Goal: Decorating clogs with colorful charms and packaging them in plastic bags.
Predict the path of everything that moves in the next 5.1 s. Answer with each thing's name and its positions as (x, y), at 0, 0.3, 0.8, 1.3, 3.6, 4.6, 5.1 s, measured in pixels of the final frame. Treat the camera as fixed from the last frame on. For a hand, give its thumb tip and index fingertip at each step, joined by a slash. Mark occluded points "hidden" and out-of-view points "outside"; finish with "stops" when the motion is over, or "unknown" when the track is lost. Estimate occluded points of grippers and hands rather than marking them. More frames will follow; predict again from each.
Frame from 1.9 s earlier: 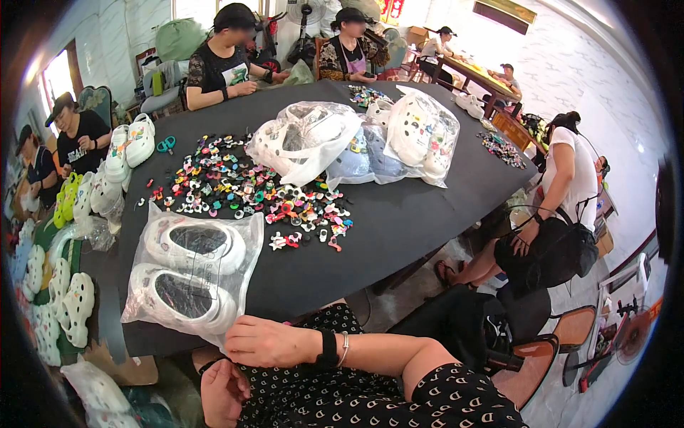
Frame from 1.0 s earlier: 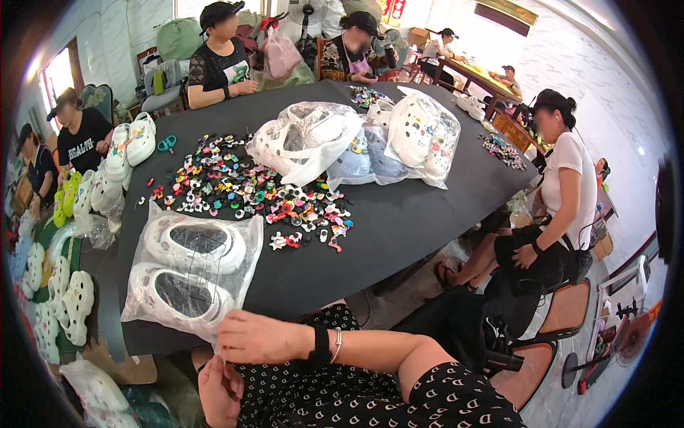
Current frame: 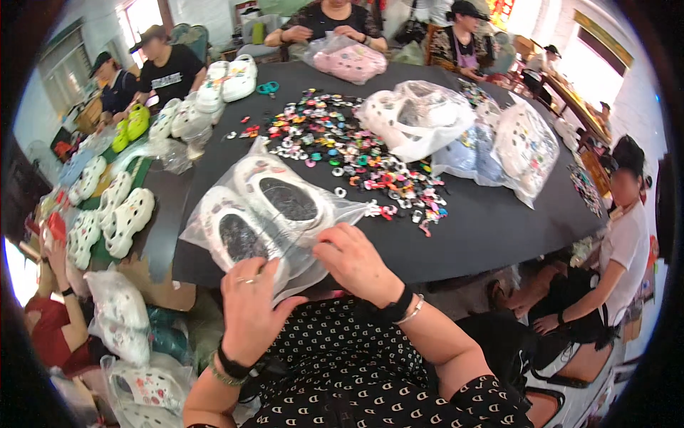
clear plastic bag: (273, 223) (262, 220) (258, 217) (287, 249) (156, 266) (283, 315) (264, 292)
white clog with charms: (235, 233) (229, 232) (221, 226) (254, 270) (261, 218) (251, 209) (251, 209)
white clog with charms: (282, 195) (273, 199) (271, 190) (287, 218) (305, 187) stops
left hand: (295, 297)/(274, 265) (283, 275)/(271, 260) (272, 255)/(261, 255) (184, 251)/(176, 234) (97, 308)/(100, 307) (252, 325)/(253, 294) (277, 309)/(269, 281)
right hand: (326, 260)/(319, 253) (322, 272)/(317, 264) (275, 242)/(279, 215) (300, 261)/(288, 238) (277, 217)/(285, 205) (308, 291)/(282, 257) (298, 325)/(284, 314)

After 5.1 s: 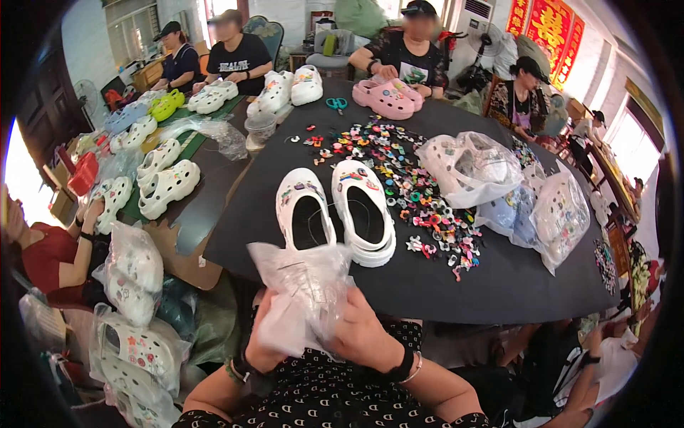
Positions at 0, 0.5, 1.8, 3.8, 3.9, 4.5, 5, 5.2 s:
clear plastic bag: (302, 294) (309, 290) (332, 374) (314, 220) (317, 223) (302, 218) (303, 225) (309, 224)
left hand: (310, 313)/(309, 285) (295, 283)/(292, 266) (321, 374)/(315, 369) (344, 274)/(343, 257) (343, 276)/(342, 261) (337, 277)/(337, 267) stops
right hand: (325, 333)/(317, 319) (360, 336)/(352, 290) (356, 356)/(348, 346) (335, 229)/(350, 214) (331, 234)/(344, 218) (313, 220)/(319, 200) (317, 221)/(306, 214) (314, 216)/(312, 211)

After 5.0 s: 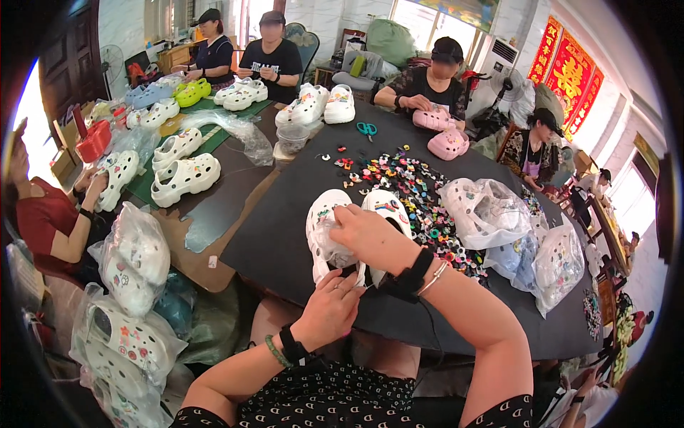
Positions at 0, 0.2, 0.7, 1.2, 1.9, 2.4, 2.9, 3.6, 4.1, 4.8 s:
clear plastic bag: (336, 246) (339, 246) (341, 245) (340, 247) (308, 209) stops
white clog with charms: (331, 230) (333, 230) (333, 233) (330, 235) (337, 233) (324, 218) (316, 219) stops
white clog with charms: (387, 223) (387, 223) (387, 223) (387, 223) (392, 238) (338, 272) (338, 266) (327, 270) (316, 275) (310, 281)
red strawberry charm: hidden hidden hidden hidden hidden (342, 250) (342, 250) (333, 257) (330, 267) (331, 269)
left hand: (355, 303)/(363, 290) (358, 304)/(364, 291) (356, 304)/(361, 296) (356, 305)/(362, 293) (356, 295)/(366, 275) (261, 232)/(283, 223) (306, 263)/(296, 248) (334, 257)/(333, 249) (318, 265)/(324, 261) (316, 268)/(325, 263)
right hand: (348, 245)/(339, 236) (344, 238)/(342, 234) (346, 246)/(343, 219) (346, 220)/(343, 202) (400, 298)/(401, 272) (273, 310)/(280, 283) (352, 309)/(349, 296) (380, 282)/(389, 263) (330, 288)/(340, 259) (328, 280)/(337, 259)

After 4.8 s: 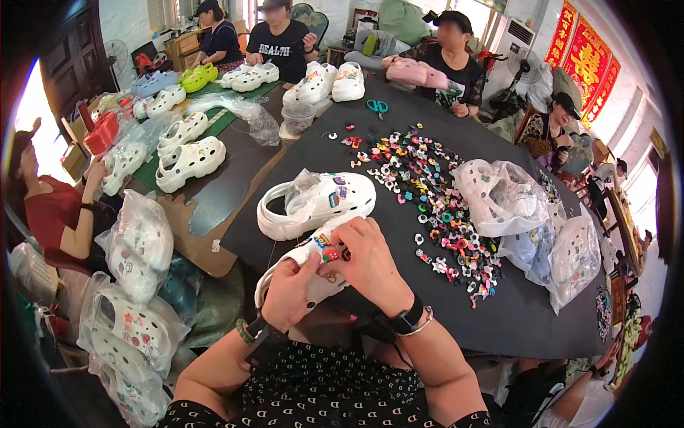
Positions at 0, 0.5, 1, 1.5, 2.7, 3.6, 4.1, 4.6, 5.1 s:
white clog with charms: (317, 203) (317, 203) (317, 203) (326, 193) (328, 187) (341, 192) stops
white clog with charms: (310, 267) (321, 261) (316, 243) (327, 244) (320, 242) stops
red strawberry charm: (331, 255) (373, 234) hidden hidden hidden hidden hidden hidden hidden
small teal and purple charm: (333, 199) (333, 199) (333, 199) (325, 195) (343, 203) (373, 191) hidden hidden hidden
small purple charm: (339, 181) (339, 181) (339, 181) (336, 178) hidden (358, 178) (357, 180) (357, 178) (365, 168)
left hand: (315, 253)/(326, 248) (324, 254)/(331, 247) (326, 227)/(304, 228) (324, 176)/(301, 180) (341, 188)/(330, 189) (341, 202)/(332, 198) (341, 206)/(334, 204) stops
right hand: (328, 266)/(337, 244) (367, 243)/(374, 233) (372, 271)/(387, 235) (354, 264)/(366, 238) (349, 209)/(355, 181) (377, 190)/(378, 194) (391, 208)/(394, 184) (352, 190)/(353, 180) (366, 158)/(365, 161)

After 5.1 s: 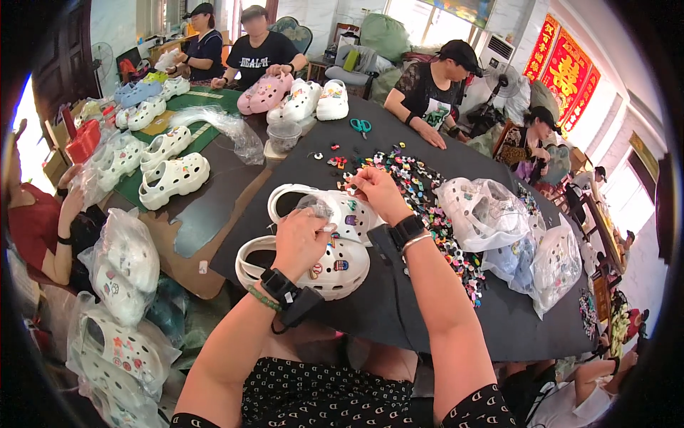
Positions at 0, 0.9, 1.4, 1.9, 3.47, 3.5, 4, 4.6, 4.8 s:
white clog with charms: (331, 214) (330, 209) (330, 209) (319, 218) (207, 124) stops
white clog with charms: (315, 267) (315, 267) (315, 267) (305, 270) (183, 149) stops
clear plastic bag: hidden (112, 166) (112, 166) (112, 166) (186, 229) (183, 229) (154, 204) (355, 264) (348, 268)
white clog with blue charm: hidden hidden hidden (103, 147) (200, 211) (198, 212) (189, 184) (375, 239) (362, 241)
white clog with pink charm: hidden hidden hidden (105, 174) (184, 248) (182, 249) (155, 205) (375, 297) (365, 305)
left hand: (331, 230)/(324, 226) (277, 259)/(285, 226) (262, 251)/(278, 191) (286, 248)/(285, 236) (182, 228)/(175, 206) (177, 230)/(170, 215) (127, 173)/(128, 168) (351, 258)/(346, 239) (344, 261)/(340, 233)
right hand: (352, 180)/(351, 182) (398, 306)/(403, 291) (398, 306)/(399, 299) (402, 307)/(402, 300) (402, 312)/(404, 303) (399, 309)/(401, 301) (389, 307)/(392, 298) (394, 308)/(397, 299) (395, 310)/(397, 299)

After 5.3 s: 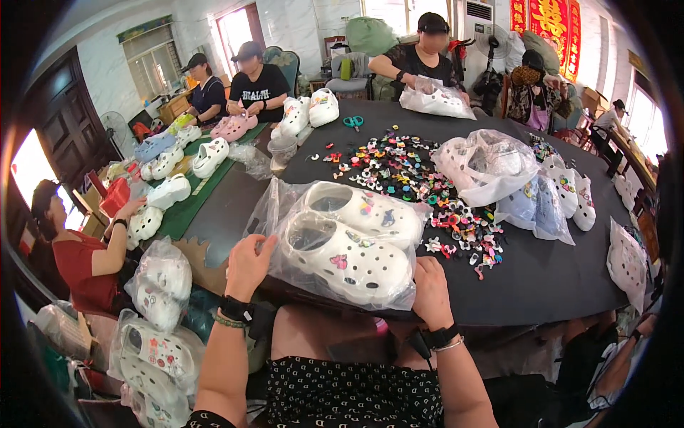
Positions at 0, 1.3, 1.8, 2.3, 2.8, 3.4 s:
clear plastic bag: (337, 244) (325, 248) (334, 262) (341, 257) (345, 253) (351, 279)
white clog with blue charm: (361, 212) (361, 212) (361, 212) (351, 222) (347, 219) (355, 248)
white clog with pink charm: (346, 257) (346, 257) (346, 257) (361, 281) (357, 279) (370, 314)
left hand: (272, 238)/(261, 238) (230, 231)/(236, 235) (257, 278)/(273, 272) (291, 261)/(294, 231) (311, 263)/(313, 232) (301, 290)/(308, 280)
right hand: (408, 280)/(409, 265) (418, 273)/(419, 261) (441, 263)/(435, 258) (424, 283)/(426, 277) (426, 283)/(426, 281) (438, 302)/(447, 280)

